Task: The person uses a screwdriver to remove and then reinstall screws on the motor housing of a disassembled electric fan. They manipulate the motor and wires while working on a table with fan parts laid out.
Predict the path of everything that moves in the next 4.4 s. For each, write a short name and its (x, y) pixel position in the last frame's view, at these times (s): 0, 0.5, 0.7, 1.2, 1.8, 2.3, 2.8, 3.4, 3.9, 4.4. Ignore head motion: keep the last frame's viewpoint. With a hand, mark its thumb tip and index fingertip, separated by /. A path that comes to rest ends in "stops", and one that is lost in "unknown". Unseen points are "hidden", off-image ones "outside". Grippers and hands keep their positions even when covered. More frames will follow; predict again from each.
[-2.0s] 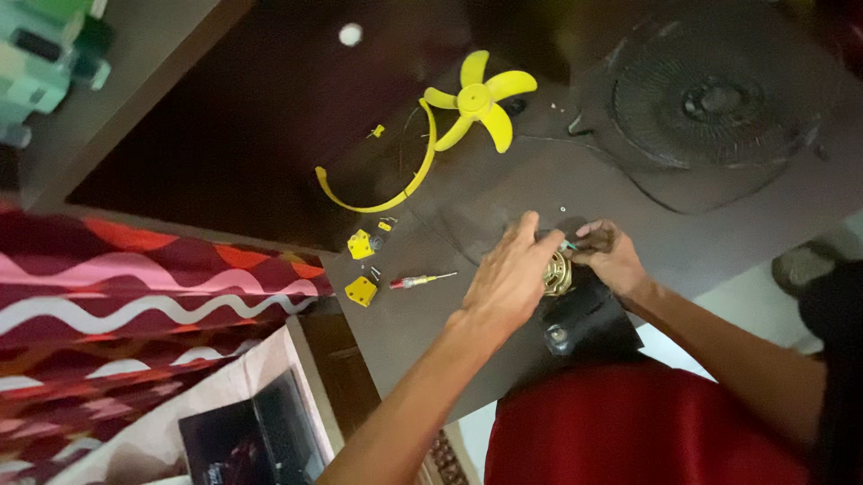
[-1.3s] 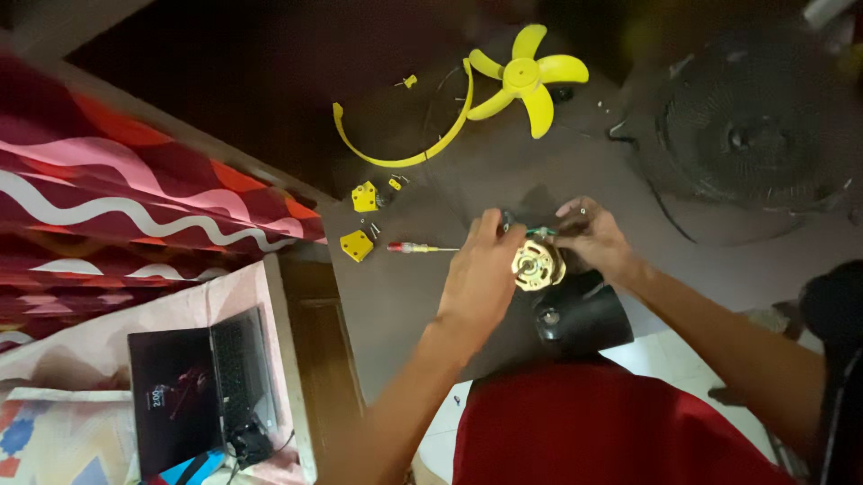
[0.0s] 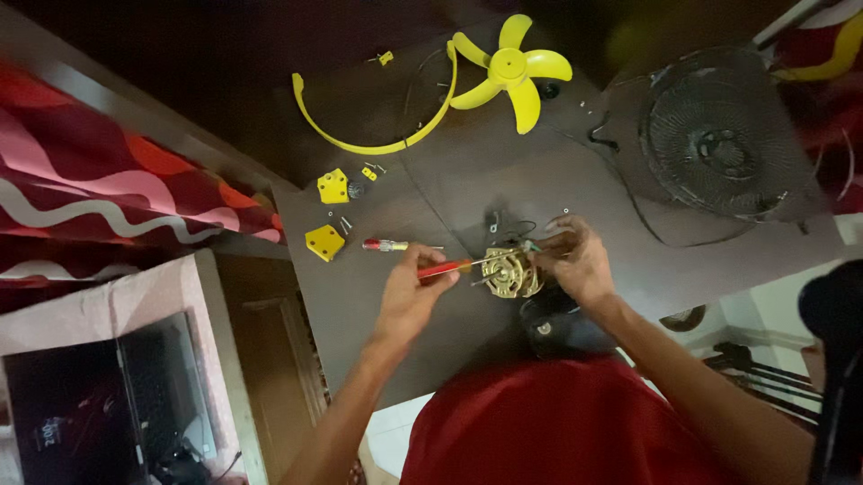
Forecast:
orange-red handled screwdriver: (456, 267) (453, 271) (453, 274) (450, 276) (456, 279) (458, 283) (461, 285) (466, 286) stops
left hand: (458, 272)/(444, 263) (446, 273)/(426, 271) (443, 272)/(431, 279) (439, 278)/(429, 284) (431, 277)/(432, 292) (430, 278)/(439, 304) (433, 278)/(439, 306) (440, 281)/(439, 317) (443, 286)/(447, 303) (446, 289)/(439, 285)

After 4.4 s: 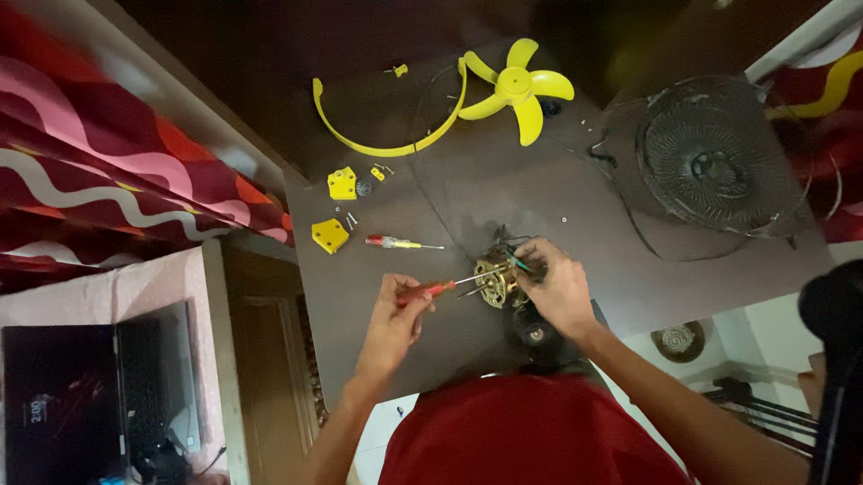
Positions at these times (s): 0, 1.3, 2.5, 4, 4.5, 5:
orange-red handled screwdriver: (448, 286) (447, 284) (409, 280) (448, 288) stops
left hand: (426, 290)/(419, 287) (422, 279)/(416, 290) (370, 277)/(378, 304) (418, 280)/(422, 307) stops
right hand: (516, 272)/(518, 254) (514, 274)/(512, 258) (520, 277)/(511, 260) (513, 274)/(510, 262) (507, 276)/(507, 268) (514, 258)/(513, 251)

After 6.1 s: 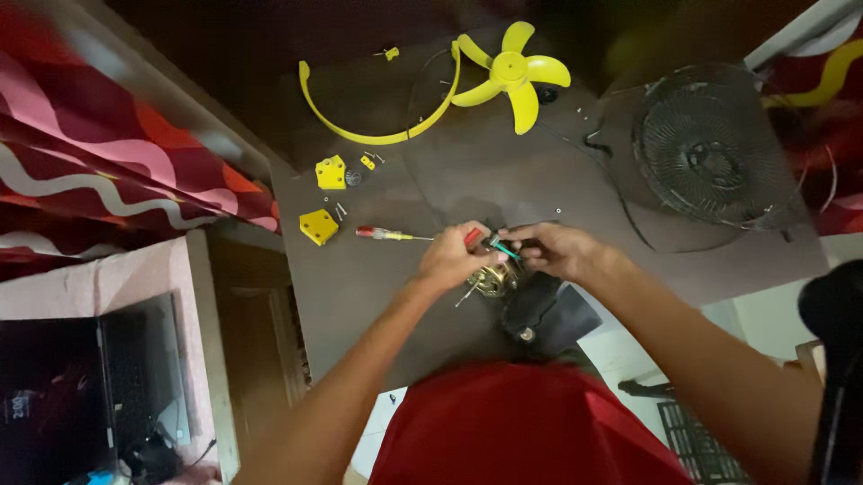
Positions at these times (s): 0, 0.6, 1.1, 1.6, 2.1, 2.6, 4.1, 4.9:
brass-coloured fan motor: (495, 275) (493, 270) (488, 271) (487, 270) (485, 270) (484, 270) (484, 261) (516, 255)
orange-red handled screwdriver: (472, 238) (467, 241) (463, 246) (457, 254) (455, 254) (454, 254) (433, 262) (412, 239)
long silver screw: hidden hidden hidden (521, 216) (563, 215) (556, 212) (557, 186) (557, 186)
left hand: (502, 257)/(489, 243) (495, 247)/(479, 242) (483, 246)/(473, 241) (481, 248)/(473, 247) (479, 247)/(470, 245) (478, 249)/(469, 248) (458, 254)/(465, 248) (443, 218)/(430, 227)
right hand: (504, 235)/(519, 239) (499, 240)/(492, 240) (489, 240)/(488, 241) (529, 214)/(541, 216) (573, 213)/(575, 214) (556, 220)/(559, 205) (482, 263)/(516, 220) (527, 256)/(534, 226)

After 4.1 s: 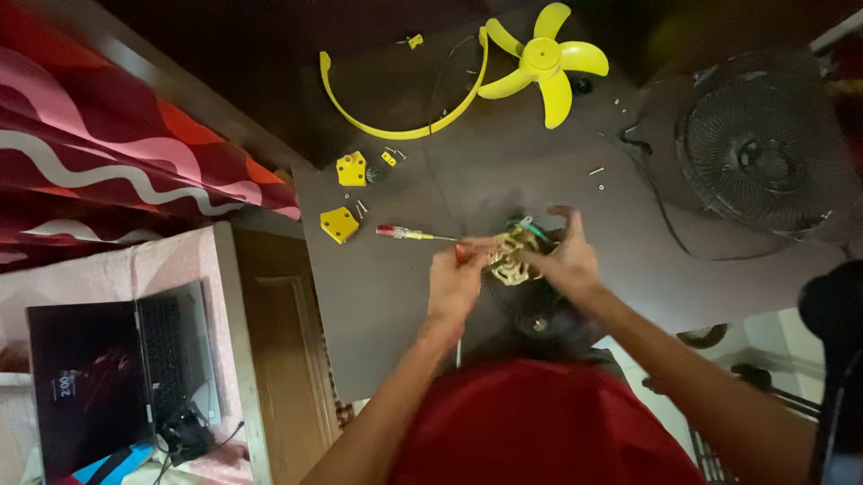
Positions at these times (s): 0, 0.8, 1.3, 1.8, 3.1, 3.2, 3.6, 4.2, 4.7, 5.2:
brass-coloured fan motor: (514, 256) (549, 250) stops
orange-red handled screwdriver: (461, 256) (440, 234) (489, 243) (493, 246) (520, 213) (520, 216) (518, 215) (523, 219) stops
left hand: (487, 248)/(494, 242) (472, 213)/(459, 221) (511, 241)/(503, 231) (514, 243)/(507, 236) (525, 233)/(525, 219) (523, 223)/(528, 213) (516, 222)/(518, 206) (527, 226)/(514, 206) (530, 226)/(532, 212) (533, 233)/(524, 213)
right hand: (512, 258)/(550, 213) (561, 253)/(570, 220) (539, 267)/(554, 222) (533, 267)/(552, 221) (543, 271)/(543, 218) (542, 272)/(543, 216) (541, 270)/(554, 209) stops

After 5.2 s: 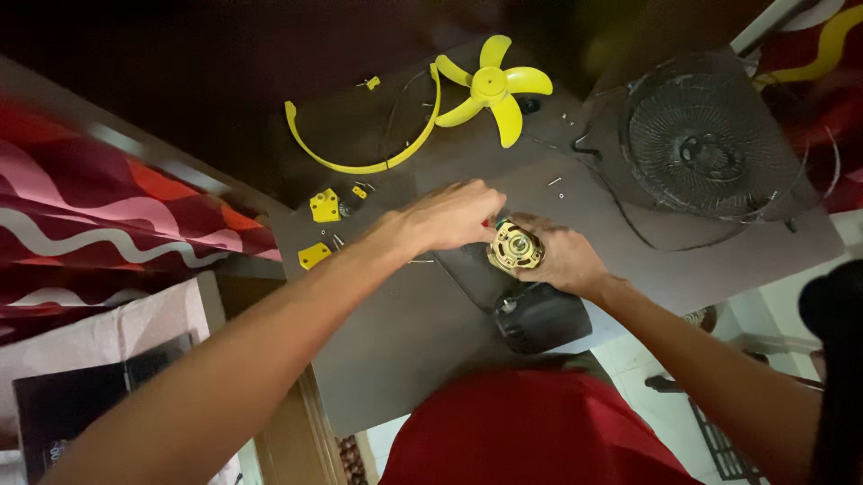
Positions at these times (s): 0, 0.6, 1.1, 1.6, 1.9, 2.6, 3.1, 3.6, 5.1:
left hand: (494, 238)/(484, 221) (497, 237)/(478, 235) (495, 238)/(486, 219) (475, 228)/(477, 225) (474, 230)/(472, 226) (473, 240)/(478, 237) (479, 249)/(479, 248) (495, 238)/(494, 234) (490, 231)/(495, 213)
right hand: (514, 272)/(514, 216) (511, 268)/(515, 215) (515, 272)/(513, 213) (515, 272)/(514, 214) (512, 270)/(509, 215) (516, 272)/(501, 218) (504, 266)/(503, 213) stops

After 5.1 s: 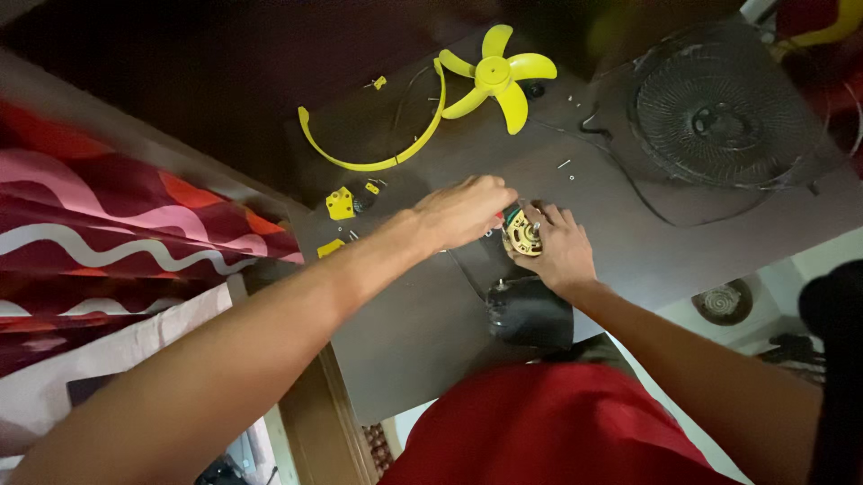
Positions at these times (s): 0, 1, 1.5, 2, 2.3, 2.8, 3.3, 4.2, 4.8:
left hand: (501, 225)/(505, 207) (508, 212)/(509, 182) (503, 216)/(496, 199) (512, 223)/(507, 192) (508, 227)/(509, 205) (502, 221)/(508, 198) (517, 212)/(503, 199) (495, 222)/(486, 204) (489, 224)/(482, 194)

